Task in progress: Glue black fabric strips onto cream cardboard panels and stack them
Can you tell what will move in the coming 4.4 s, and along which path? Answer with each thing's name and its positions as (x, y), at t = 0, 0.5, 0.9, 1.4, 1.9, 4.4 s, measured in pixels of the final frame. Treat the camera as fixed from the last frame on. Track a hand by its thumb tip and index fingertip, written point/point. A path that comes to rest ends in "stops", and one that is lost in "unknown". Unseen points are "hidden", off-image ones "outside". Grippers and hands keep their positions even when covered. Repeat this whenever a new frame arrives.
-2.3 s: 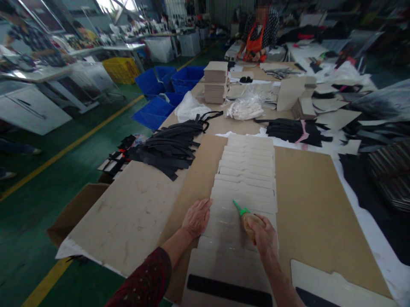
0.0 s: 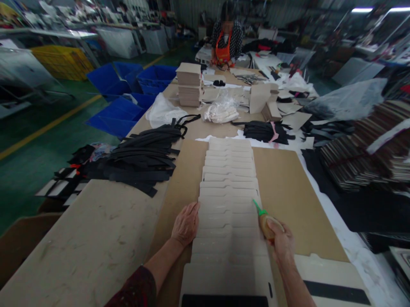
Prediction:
amber glue bottle with green nozzle: (266, 224) (260, 222) (250, 221) (240, 220) (229, 219) (236, 208)
right hand: (268, 219)/(271, 221) (261, 217)/(264, 218) (250, 216)/(254, 215) unknown

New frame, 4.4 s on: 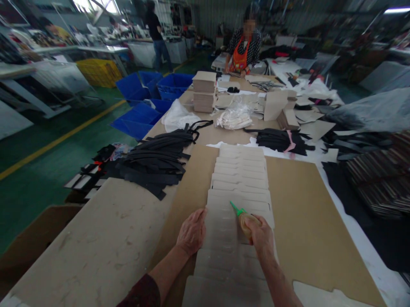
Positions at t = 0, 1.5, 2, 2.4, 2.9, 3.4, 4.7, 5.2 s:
amber glue bottle with green nozzle: (245, 222) (277, 218) (267, 214) (261, 212) (252, 209) (240, 208) (274, 209) (279, 212)
left hand: (203, 224)/(209, 210) (206, 210)/(211, 200) (206, 210)/(211, 201) (206, 211)/(211, 201) (206, 211)/(211, 201) (206, 212)/(212, 201) (211, 195)/(215, 186) (211, 195)/(216, 186)
right hand: (247, 218)/(250, 216) (279, 213)/(281, 216) unknown

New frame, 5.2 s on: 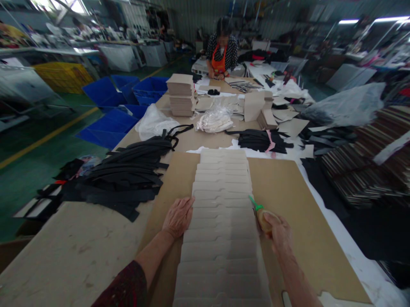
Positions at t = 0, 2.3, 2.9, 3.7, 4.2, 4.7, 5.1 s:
amber glue bottle with green nozzle: (263, 218) (219, 209) (234, 206) (255, 203) (242, 202) (230, 199) (219, 199)
right hand: (264, 213)/(267, 216) (219, 204)/(222, 203) (236, 199)/(233, 202) (255, 198)/(257, 199) (242, 197)/(246, 196) (230, 195)/(233, 195) (220, 195)/(222, 194)

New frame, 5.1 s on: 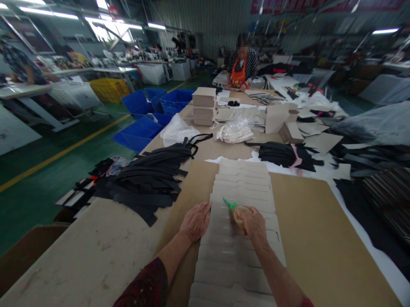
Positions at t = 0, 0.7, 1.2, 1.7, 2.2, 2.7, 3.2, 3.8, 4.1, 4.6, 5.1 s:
amber glue bottle with green nozzle: (238, 215) (257, 218) (281, 215) (267, 212) (254, 208) (240, 204) (228, 202) (274, 207) (279, 206) (271, 203) (259, 200)
left hand: (208, 214)/(213, 204) (208, 213)/(213, 205) (208, 213)/(213, 204) (208, 213)/(213, 204) (208, 214)/(213, 205) (208, 214)/(213, 205) (208, 214)/(213, 204) (210, 194)/(213, 187) (211, 195)/(214, 190) stops
right hand: (240, 210)/(242, 209) (259, 210)/(255, 212) (283, 210)/(285, 213) (267, 206)/(271, 207) (255, 202)/(258, 202) (242, 200)/(243, 200) (229, 198)/(231, 197) (276, 200)/(273, 203) (280, 200)/(282, 204) (272, 197)/(275, 199) (260, 195)/(262, 195)

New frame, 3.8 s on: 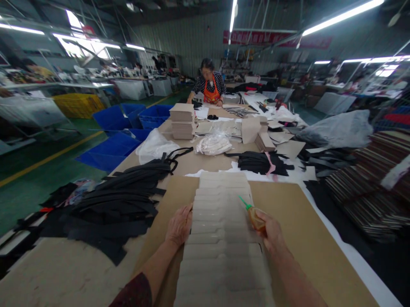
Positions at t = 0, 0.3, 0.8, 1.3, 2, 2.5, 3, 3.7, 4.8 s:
amber glue bottle with green nozzle: (255, 218) (260, 216) (253, 214) (240, 212) (225, 210) (213, 212) (208, 213) (252, 204) (237, 202)
left hand: (190, 213)/(193, 204) (192, 214)/(195, 207) (192, 215)/(195, 207) (192, 215)/(196, 208) (192, 216)/(197, 208) (192, 216)/(196, 208) (192, 216)/(196, 208) (196, 199)/(199, 192) (197, 200)/(200, 194)
right hand: (255, 211)/(254, 213) (260, 209)/(263, 213) (253, 208)/(256, 209) (241, 207)/(243, 207) (226, 205)/(228, 205) (214, 206)/(216, 206) (208, 205)/(209, 206) (253, 199)/(256, 202) (237, 198)/(241, 197)

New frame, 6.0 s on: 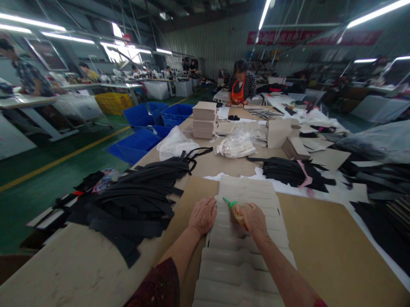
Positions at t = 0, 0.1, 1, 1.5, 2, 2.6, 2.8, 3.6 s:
amber glue bottle with green nozzle: (237, 212) (234, 212) (284, 215) (287, 215) (280, 211) (265, 208) (259, 206) (239, 202)
right hand: (238, 207)/(241, 207) (235, 207)/(238, 207) (285, 208)/(287, 212) (288, 210)/(291, 213) (280, 205)/(284, 207) (264, 202)/(268, 204) (258, 200)/(262, 203) (241, 196)/(242, 198)

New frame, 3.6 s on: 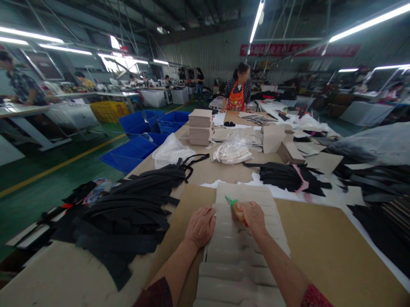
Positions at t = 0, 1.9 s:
amber glue bottle with green nozzle: (238, 210) (273, 208)
right hand: (239, 204)/(241, 205) (272, 202)/(276, 205)

